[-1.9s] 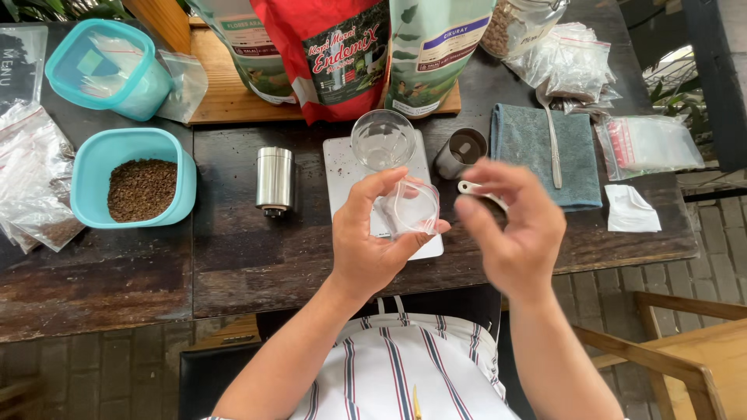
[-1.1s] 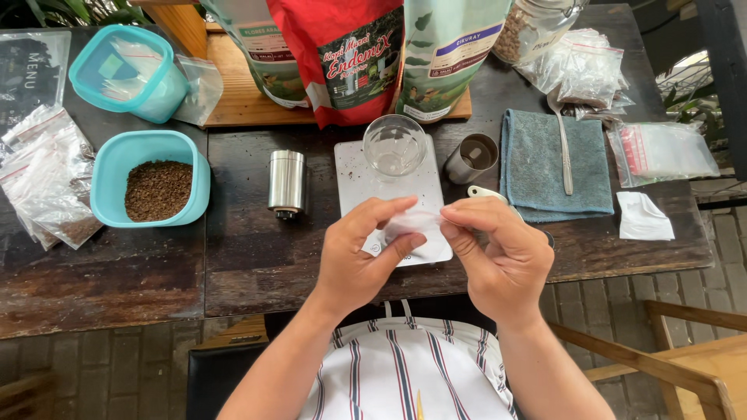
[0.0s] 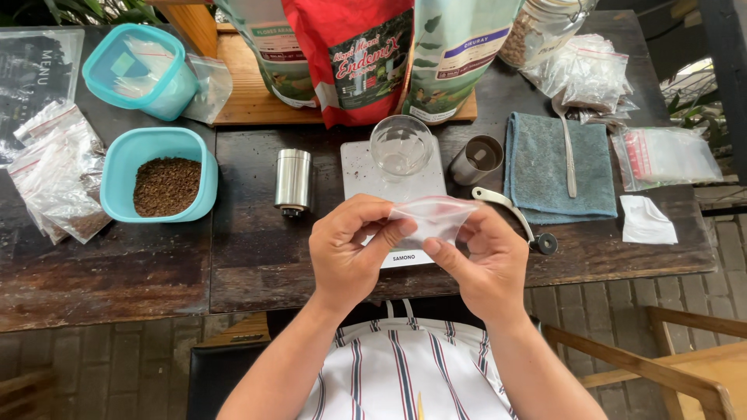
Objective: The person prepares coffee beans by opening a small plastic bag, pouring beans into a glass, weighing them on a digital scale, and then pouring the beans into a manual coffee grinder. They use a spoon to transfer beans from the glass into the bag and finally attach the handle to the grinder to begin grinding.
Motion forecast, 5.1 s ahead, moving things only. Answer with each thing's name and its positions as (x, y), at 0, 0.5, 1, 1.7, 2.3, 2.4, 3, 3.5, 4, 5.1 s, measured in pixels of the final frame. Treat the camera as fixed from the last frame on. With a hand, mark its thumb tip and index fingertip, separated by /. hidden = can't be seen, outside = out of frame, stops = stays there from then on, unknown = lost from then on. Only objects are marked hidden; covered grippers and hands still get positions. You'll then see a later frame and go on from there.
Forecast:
small clear zip bag of coffee: (432, 219) (436, 236) (442, 232) (443, 233) (453, 236) (450, 236) (450, 239) (456, 243) (456, 242) (445, 242)
left hand: (408, 222)/(400, 213) (428, 237)/(424, 226) (442, 232)/(434, 227) (442, 232)/(436, 231) (431, 230)/(424, 227) (429, 228)/(422, 228) (431, 234)/(427, 233) (426, 236)/(422, 234) (422, 235)/(420, 233) (417, 232)/(421, 232)
right hand: (424, 238)/(438, 211) (430, 241)/(435, 238) (455, 235)/(456, 229) (458, 236)/(455, 232) (467, 237)/(466, 233) (465, 235)/(463, 231) (446, 239)/(448, 237) (448, 242)/(452, 240) (448, 241)/(451, 239) (432, 240)/(437, 242)

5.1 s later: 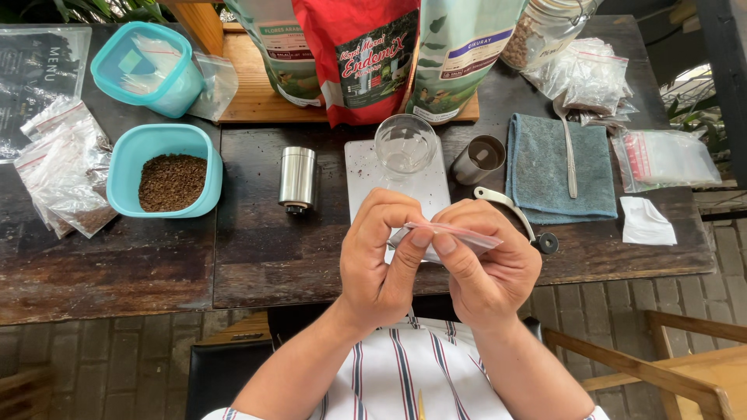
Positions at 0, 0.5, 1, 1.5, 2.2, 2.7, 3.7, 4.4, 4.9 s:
small clear zip bag of coffee: (449, 237) (442, 241) (448, 244) (451, 247) (453, 246) (452, 246) (676, 209) (660, 109) (602, 114)
left hand: (423, 226)/(427, 227) (415, 225)/(420, 229) (419, 227)/(421, 231) (422, 234)/(424, 234) (419, 237)/(422, 237) (417, 237)/(419, 237) (646, 195)/(632, 189) (658, 84)/(647, 84) (602, 95)/(599, 101)
right hand: (437, 235)/(441, 237) (446, 238)/(452, 240) (466, 243)/(473, 242) (481, 248)/(488, 249) (488, 247)/(494, 246) (486, 247)/(489, 247) (672, 241)/(691, 182) (690, 86)/(689, 97) (614, 92)/(631, 103)

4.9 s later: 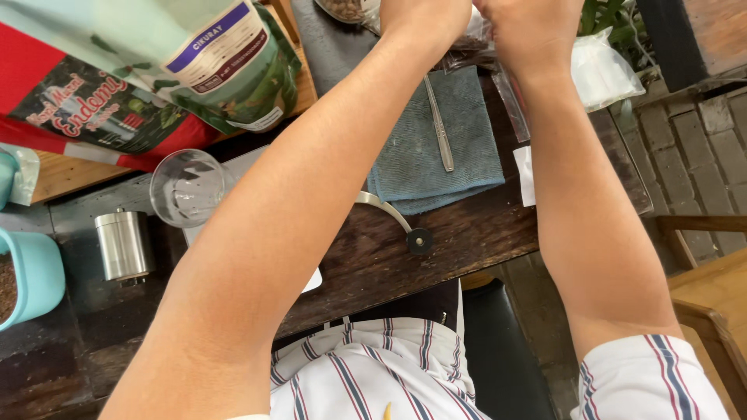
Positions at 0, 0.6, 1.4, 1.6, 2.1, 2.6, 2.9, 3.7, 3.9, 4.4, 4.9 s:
small clear zip bag of coffee: (473, 41) (463, 29) (448, 12) stops
steel coffee grinder body: (124, 245) (124, 245) (124, 245) (124, 245) (124, 245) (124, 245) (124, 245) (88, 254) outside outside outside
steel grinder catch cup: (318, 159) (318, 159) (318, 159) (318, 159) (318, 159) (318, 159) (318, 159) (313, 181) (240, 267) (158, 324) (151, 343)
left hand: (453, 20)/(451, 30) (441, 13)/(450, 21) outside/(478, 376) outside/(354, 339) outside (78, 320)/(50, 264) (124, 221)/(61, 191) (78, 241)/(81, 219) (0, 283)/outside outside outside
right hand: (490, 3)/(508, 12) (483, 6)/(484, 5) (479, 298)/(339, 209) outside/(234, 265) outside outside/(86, 363) (263, 223)/(258, 174) (279, 203)/(308, 156) (210, 301)/(207, 243) (124, 353)/(112, 301) (116, 364)/(98, 315)

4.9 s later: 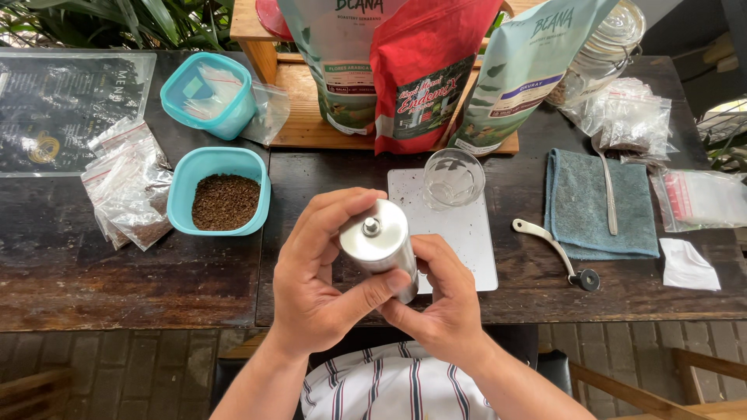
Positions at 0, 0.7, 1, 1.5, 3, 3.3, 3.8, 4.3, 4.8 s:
steel coffee grinder body: (378, 243) (375, 253) (377, 258) (382, 276) (416, 295) (395, 276) (354, 237) (354, 239) (359, 251)
metal crank handle with black knob: (556, 244) (556, 244) (556, 244) (556, 244) (556, 244) (556, 244) (550, 243) (559, 270) (433, 218)
left hand: (404, 275)/(370, 202) (413, 309)/(365, 179) (427, 295)/(384, 182) (428, 319)/(402, 205) (453, 337)/(454, 249) (441, 309)/(425, 265) (393, 246)/(368, 223) (390, 249)/(366, 225) (392, 262)/(370, 236)
right hand: (383, 293)/(394, 248) (384, 303)/(399, 250) (394, 312)/(409, 246) (397, 322)/(403, 282) (395, 308)/(403, 275) (413, 324)/(414, 278) (556, 267)/(573, 277) (583, 294)/(582, 300) (452, 225)/(449, 219)

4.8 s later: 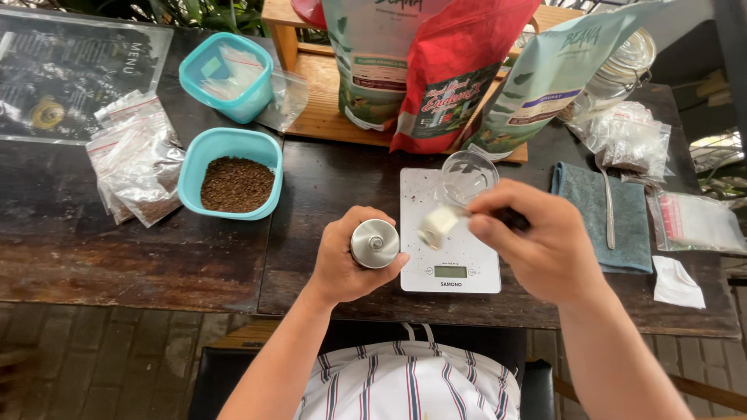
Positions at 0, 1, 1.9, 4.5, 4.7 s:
steel coffee grinder body: (375, 244) (368, 243) (360, 243) (339, 187) (339, 187)
metal crank handle with black knob: (458, 215) (394, 203) (385, 206) (375, 145) (375, 145)
left hand: (406, 257)/(387, 230) (392, 270)/(388, 230) (363, 243)/(385, 233) (287, 326)/(200, 254) (152, 323)/(198, 221)
right hand: (473, 223)/(469, 218) (412, 189)/(410, 187) (371, 214)/(404, 191) outside/(246, 352) outside/(166, 369)

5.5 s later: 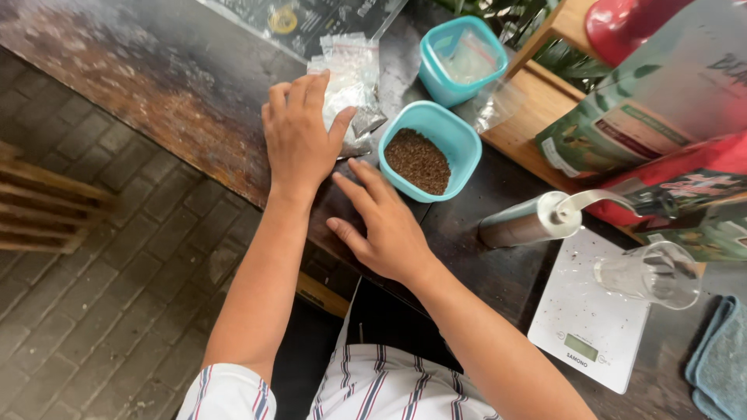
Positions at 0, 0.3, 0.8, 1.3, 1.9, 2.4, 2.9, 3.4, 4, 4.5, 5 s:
small clear zip bag of coffee: (348, 105) (345, 109) (338, 106) (439, 235) (610, 371) (637, 379) (656, 360) (647, 363) (641, 349) (630, 341) (639, 350)
left hand: (350, 106)/(326, 73) (340, 111)/(330, 97) (322, 104)/(324, 91) (407, 250)/(382, 196) (610, 365)/(618, 360) (643, 372)/(638, 368) (648, 366)/(638, 364) (647, 374)/(652, 378) (652, 388)/(638, 377) (636, 386)/(628, 382) (645, 388)/(630, 388)
right hand: (332, 220)/(337, 175) (333, 220)/(340, 174) (335, 220)/(345, 172) (455, 305)/(503, 263) (618, 375)/(596, 363) (646, 384)/(633, 373) (668, 379)/(688, 385) (639, 376)/(648, 378) (639, 382)/(642, 373) (646, 382)/(635, 359) (645, 378)/(632, 367)

